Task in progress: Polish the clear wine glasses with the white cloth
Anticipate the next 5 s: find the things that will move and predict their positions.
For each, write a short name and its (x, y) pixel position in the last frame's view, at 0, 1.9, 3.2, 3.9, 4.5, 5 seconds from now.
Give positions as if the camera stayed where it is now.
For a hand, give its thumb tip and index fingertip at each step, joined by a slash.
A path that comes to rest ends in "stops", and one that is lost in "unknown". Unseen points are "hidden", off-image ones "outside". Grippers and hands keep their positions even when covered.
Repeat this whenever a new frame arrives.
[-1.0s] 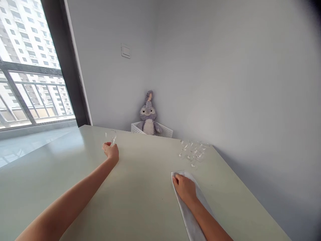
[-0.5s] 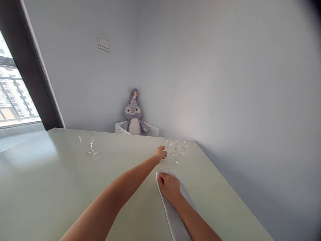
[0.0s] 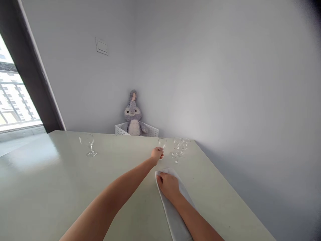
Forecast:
clear wine glass: (161, 147) (80, 153) stops
clear wine glass: (179, 153) (178, 156) (70, 164) (68, 164) (63, 166) (63, 166)
clear wine glass: (176, 147) (176, 147) (176, 150) (171, 150) (108, 171) (87, 164)
left hand: (163, 149)/(163, 148) (115, 168)/(116, 163) (79, 167)/(77, 167) (69, 172)/(68, 165) (98, 179)/(97, 172) (100, 196)/(100, 193)
right hand: (159, 175)/(160, 181) (174, 158)/(176, 156) (172, 158)/(172, 156) (166, 152)/(169, 151) (105, 180)/(107, 174) (85, 170)/(87, 167)

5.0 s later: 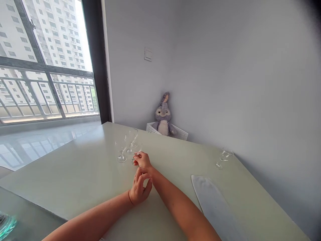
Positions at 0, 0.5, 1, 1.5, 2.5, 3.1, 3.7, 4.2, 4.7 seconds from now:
white cloth: (213, 205) (213, 205) (213, 205) (213, 205) (213, 205) (211, 211) (161, 151) (219, 162) (261, 210)
clear wine glass: (223, 158) (223, 158) (224, 158) (191, 148) (140, 142) stops
left hand: (149, 180)/(151, 178) (148, 177)/(149, 173) (154, 180)/(158, 177) (156, 182)/(162, 179) (158, 188)/(163, 191) (159, 186)/(165, 189) (153, 170)/(153, 167) (150, 170)/(151, 166) (144, 166)/(140, 158)
right hand: (133, 156)/(134, 154) (146, 156)/(146, 149) (221, 158)/(222, 158) (185, 151)/(186, 150) (146, 149)/(144, 143) (208, 216)/(205, 196) (157, 157)/(158, 150) (214, 164)/(216, 160) (253, 221)/(249, 206)

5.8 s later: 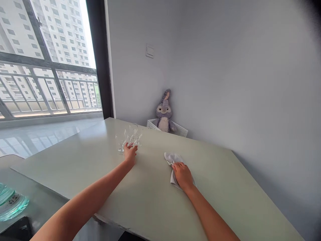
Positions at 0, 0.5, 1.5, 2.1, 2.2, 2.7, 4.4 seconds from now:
white cloth: (176, 168) (187, 167) (180, 184) (181, 184) (181, 185) (181, 181) (168, 175)
clear wine glass: (132, 144) (161, 150) (173, 163) (170, 169) (169, 169) (172, 167) (176, 160)
left hand: (137, 146)/(129, 142) (161, 154)/(158, 146) (171, 170)/(170, 159) (169, 170)/(167, 172) (170, 168)/(167, 174) (169, 169)/(164, 172) unknown
right hand: (174, 165)/(173, 167) (191, 159)/(189, 162) (176, 169)/(174, 169) (175, 179)/(173, 175) (176, 177)/(175, 177) (175, 176)/(173, 175) (172, 164)/(168, 164)

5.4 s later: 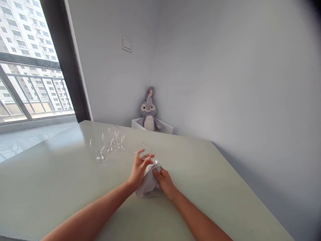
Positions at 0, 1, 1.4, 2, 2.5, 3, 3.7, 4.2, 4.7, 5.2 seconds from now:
white cloth: (150, 181) (144, 199) (144, 199) (144, 199) (157, 192) (171, 175) (160, 180) (165, 177) (163, 180) (166, 182)
clear wine glass: (145, 155) (188, 149) (203, 149) stops
clear wine glass: (120, 139) (120, 139) (120, 139) (123, 140) (125, 140) (149, 152) (156, 163) (156, 161) (158, 165) (162, 165)
left hand: (149, 156)/(145, 150) (156, 175)/(158, 165) (156, 175)/(159, 168) unknown
right hand: (156, 169)/(153, 173) (184, 152)/(183, 156) (197, 153)/(198, 157) (170, 163)/(168, 167) (157, 171)/(156, 171) (178, 155)/(179, 160) (160, 172)/(154, 163) (162, 175)/(160, 161) (161, 170)/(158, 167) (165, 168)/(163, 169)

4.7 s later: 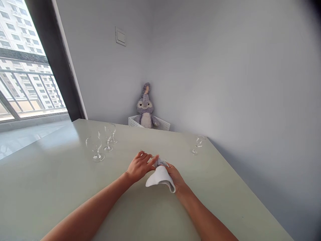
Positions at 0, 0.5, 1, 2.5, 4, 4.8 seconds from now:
white cloth: (161, 177) (164, 178) (162, 177) (174, 173) (156, 178) (151, 187)
clear wine glass: (156, 162) (160, 162) (159, 162) (164, 162) (147, 155) (170, 147)
left hand: (155, 167)/(158, 156) (156, 167)/(159, 157) (156, 166)/(156, 160) (157, 169)/(161, 160) (146, 150)/(150, 155) (156, 165)/(151, 150)
right hand: (159, 166)/(156, 164) (163, 164)/(161, 166) (162, 165)/(160, 166) (173, 156)/(170, 161) (157, 171)/(157, 170) (165, 152)/(167, 156)

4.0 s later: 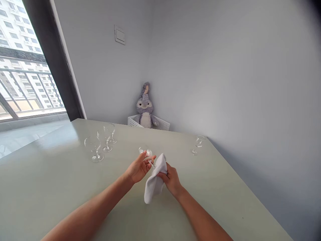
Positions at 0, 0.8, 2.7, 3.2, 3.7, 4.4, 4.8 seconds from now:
white cloth: (155, 179) (150, 187) (147, 184) (155, 169) (172, 164) (154, 174) (162, 174)
clear wine glass: (104, 140) (104, 140) (108, 140) (129, 142) (143, 147) (152, 160) (156, 158)
clear wine glass: (147, 156) (170, 148) (195, 143) stops
left hand: (146, 151)/(150, 155) (155, 165)/(150, 150) (118, 142)/(102, 142) (132, 145)/(131, 146) (142, 152)/(140, 150) (151, 162)/(152, 156) (152, 161)/(159, 153)
right hand: (156, 172)/(156, 170) (165, 152)/(167, 156) (141, 187)/(144, 174) (163, 163)/(162, 167) (178, 156)/(176, 159) (158, 172)/(154, 163) (162, 164)/(158, 163)

